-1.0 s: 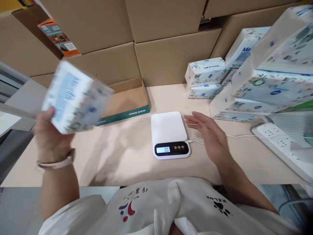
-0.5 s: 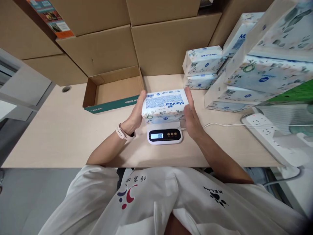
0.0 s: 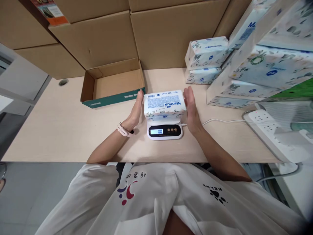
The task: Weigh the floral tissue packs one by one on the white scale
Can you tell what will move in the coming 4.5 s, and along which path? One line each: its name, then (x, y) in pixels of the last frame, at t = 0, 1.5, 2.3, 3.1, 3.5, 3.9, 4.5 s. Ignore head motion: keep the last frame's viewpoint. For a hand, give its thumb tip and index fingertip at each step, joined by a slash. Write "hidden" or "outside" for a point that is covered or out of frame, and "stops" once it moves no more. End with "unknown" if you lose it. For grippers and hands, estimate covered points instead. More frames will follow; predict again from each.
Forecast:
left hand: (139, 89)/(144, 87) (128, 98)/(143, 92) (130, 98)/(144, 93) (128, 101)/(145, 93) (128, 101)/(145, 93) (127, 102)/(145, 93) (154, 122)/(148, 99)
right hand: (191, 102)/(187, 85) (231, 91)/(199, 93) (231, 91)/(198, 94) (229, 91)/(197, 96) (229, 90)/(195, 96) (230, 91)/(195, 96) (218, 92)/(192, 97)

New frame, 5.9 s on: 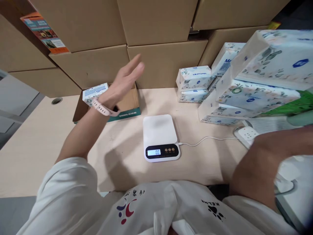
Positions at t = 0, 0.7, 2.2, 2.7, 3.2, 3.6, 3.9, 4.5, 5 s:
floral tissue pack: (276, 57) (194, 104) (162, 125) (162, 125) (162, 125) (162, 125) (162, 125) (162, 125) (123, 84)
left hand: (141, 66)/(139, 57) (151, 131)/(157, 94) (123, 132)/(137, 119) (123, 133)/(139, 120) (126, 134)/(139, 119) (128, 135)/(140, 120) (129, 136)/(139, 120) (140, 140)/(139, 120) (125, 105)/(97, 72)

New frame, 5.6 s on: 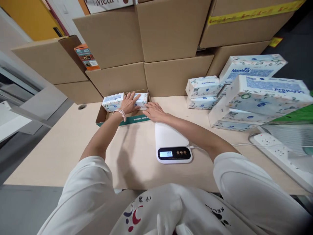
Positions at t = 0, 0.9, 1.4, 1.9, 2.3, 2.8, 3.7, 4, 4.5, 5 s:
floral tissue pack: (267, 95) (267, 95) (182, 116) (174, 125) (174, 125) (174, 125) (174, 125) (174, 125) (174, 125) (121, 98)
left hand: (139, 106)/(138, 95) (222, 81)/(223, 81) (164, 130)/(174, 119) unknown

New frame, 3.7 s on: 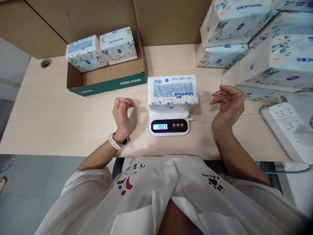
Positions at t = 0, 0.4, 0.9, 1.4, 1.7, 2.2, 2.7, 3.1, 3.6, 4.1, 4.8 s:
floral tissue pack: (173, 92) (173, 92) (173, 92) (83, 41) (83, 69) (88, 70) stops
floral tissue pack: (279, 63) (279, 63) (279, 63) (279, 63) (279, 63) (279, 63) (221, 66) (173, 92) stops
left hand: (123, 99)/(129, 105) (125, 101)/(138, 98) (146, 102)/(148, 85) (60, 46)/(55, 26) (65, 65)/(65, 65) (204, 34)/(207, 39) (188, 77)/(206, 68) (141, 106)/(146, 83) (126, 100)/(142, 86) (131, 102)/(143, 87) (131, 104)/(144, 88)
right hand: (246, 93)/(220, 88) (242, 93)/(213, 90) (203, 98)/(188, 90) (119, 73)/(117, 40) (173, 90)/(171, 43) unknown

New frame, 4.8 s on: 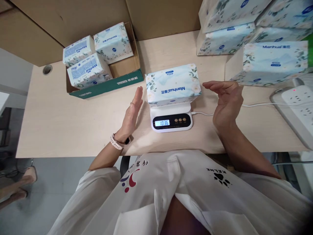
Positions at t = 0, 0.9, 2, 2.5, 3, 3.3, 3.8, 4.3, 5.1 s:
floral tissue pack: (173, 85) (173, 85) (113, 60) stops
floral tissue pack: (268, 63) (268, 63) (268, 63) (268, 63) (264, 56) (182, 84) (172, 90) stops
left hand: (130, 102)/(142, 85) (131, 103)/(139, 85) (119, 72)/(112, 58) (188, 39)/(191, 44) (243, 38)/(254, 38) (157, 85)/(175, 83) (125, 93)/(140, 78) (119, 95)/(141, 86) (123, 94)/(132, 105)
right hand: (239, 85)/(210, 88) (228, 89)/(202, 80) (123, 67)/(129, 66) outside outside/(302, 32) (218, 97)/(207, 73) (253, 67)/(231, 50) (253, 78)/(223, 64) (307, 67)/(242, 64)

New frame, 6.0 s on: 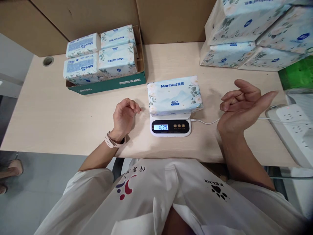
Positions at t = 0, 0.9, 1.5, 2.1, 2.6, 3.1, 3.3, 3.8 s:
floral tissue pack: (175, 95) (175, 95) (175, 95) (175, 95) (175, 95) (158, 64) outside (113, 23)
left hand: (123, 91)/(132, 110) (126, 94)/(130, 110) (128, 97)/(133, 108) (122, 96)/(134, 101) (136, 105)/(143, 93) (136, 93)/(149, 78) outside (127, 7)/outside
right hand: (298, 87)/(233, 83) (300, 88)/(229, 86) (296, 85)/(225, 88) (288, 83)/(223, 89) (227, 92)/(201, 89) (173, 81)/(183, 46) unknown

